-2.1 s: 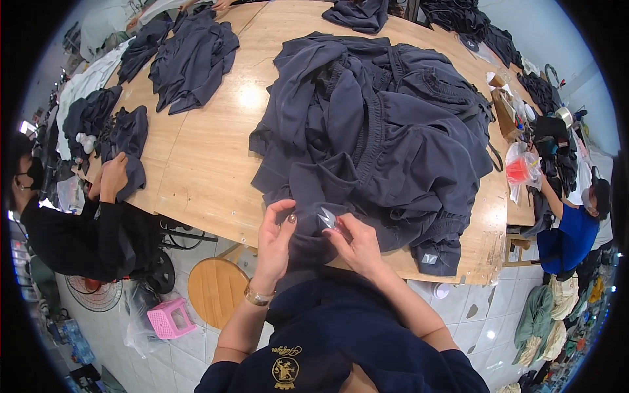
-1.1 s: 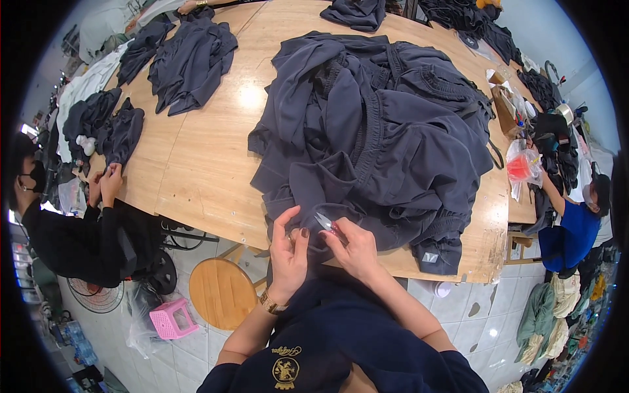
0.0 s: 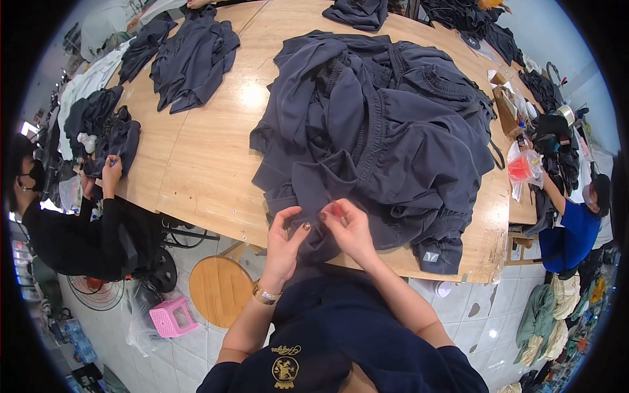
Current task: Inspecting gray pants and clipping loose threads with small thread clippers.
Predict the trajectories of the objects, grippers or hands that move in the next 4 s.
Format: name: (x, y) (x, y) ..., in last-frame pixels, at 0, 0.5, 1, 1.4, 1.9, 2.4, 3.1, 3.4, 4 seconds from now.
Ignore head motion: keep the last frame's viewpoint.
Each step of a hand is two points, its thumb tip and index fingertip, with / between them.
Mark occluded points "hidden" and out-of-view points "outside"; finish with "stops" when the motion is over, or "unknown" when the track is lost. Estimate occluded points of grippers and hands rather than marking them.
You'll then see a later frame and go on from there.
small red-handled thread clippers: (335, 210) (329, 222) (323, 223) (323, 221) (324, 225) (324, 224) (323, 226) (326, 224) (372, 196)
left hand: (307, 226)/(300, 208) (299, 217)/(305, 209) (298, 219)/(308, 210) (298, 220)/(308, 210) (301, 220)/(310, 212) (302, 221)/(311, 214) (306, 222)/(313, 214) (304, 221)/(313, 214) (300, 246)/(310, 225)
right hand: (324, 214)/(325, 212) (328, 231)/(341, 220) (324, 232)/(337, 221) (324, 231)/(336, 221) (323, 234)/(337, 224) (323, 233)/(339, 225) (325, 234)/(341, 226) (327, 232)/(342, 225) (358, 198)/(372, 201)

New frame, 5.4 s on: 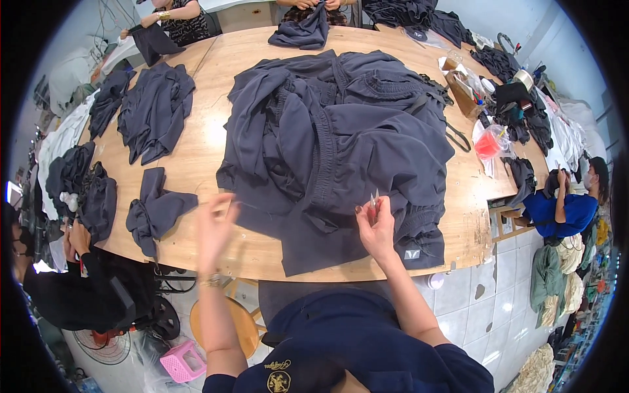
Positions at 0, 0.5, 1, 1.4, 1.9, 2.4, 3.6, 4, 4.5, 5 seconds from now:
small red-handled thread clippers: (374, 201) (402, 215) (365, 226) (313, 231) (333, 227) (313, 233) (303, 241) (310, 235) (301, 290) (307, 244)
gray elastic-waist pants: (362, 177) (352, 179) (276, 217) stops
left hand: (232, 206)/(229, 197) (286, 191)/(278, 186) (257, 215)/(265, 202) (266, 238)/(291, 226) (272, 236)/(283, 232) (269, 236)/(281, 229) (270, 241)/(274, 230) stops
right hand: (359, 208)/(369, 209) (386, 207)/(398, 213) (345, 222)/(363, 220) (302, 241)/(310, 228) (314, 247)/(327, 237) (307, 243)/(323, 236) (298, 251)/(315, 245) (303, 244)/(312, 237) (302, 288)/(301, 277) (305, 253)/(318, 246)

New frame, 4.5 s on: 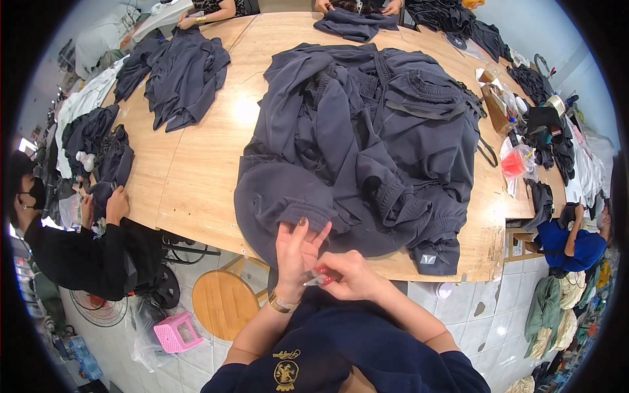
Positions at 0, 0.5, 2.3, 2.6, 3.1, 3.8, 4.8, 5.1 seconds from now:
small red-handled thread clippers: (319, 278) (331, 232) (332, 218) (328, 227) (326, 229) (326, 229) (352, 215) (359, 197)
right hand: (320, 275)/(321, 265) (328, 241)/(342, 236) (326, 228)/(338, 224) (325, 237)/(340, 232) (322, 237)/(342, 237) (321, 237)/(340, 234) (338, 224)/(343, 215) (341, 225)/(349, 212)

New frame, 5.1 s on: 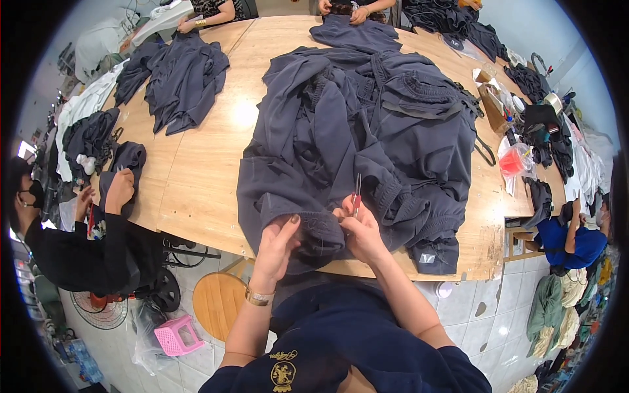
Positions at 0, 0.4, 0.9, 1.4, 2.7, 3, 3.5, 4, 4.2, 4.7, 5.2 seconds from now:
small red-handled thread clippers: (357, 196) (355, 201) (342, 226) (368, 218) (332, 231) (332, 231) (333, 229) (331, 232) (331, 232) (331, 233) (338, 228)
right hand: (339, 224)/(346, 211) (340, 210)/(350, 205) (329, 236)/(334, 224) (339, 225)/(359, 223) (332, 241)/(348, 233) (332, 241)/(349, 231) (334, 241)/(351, 230) (332, 242)/(349, 230) (334, 242)/(350, 231) (335, 242)/(352, 232) (328, 234)/(340, 225)

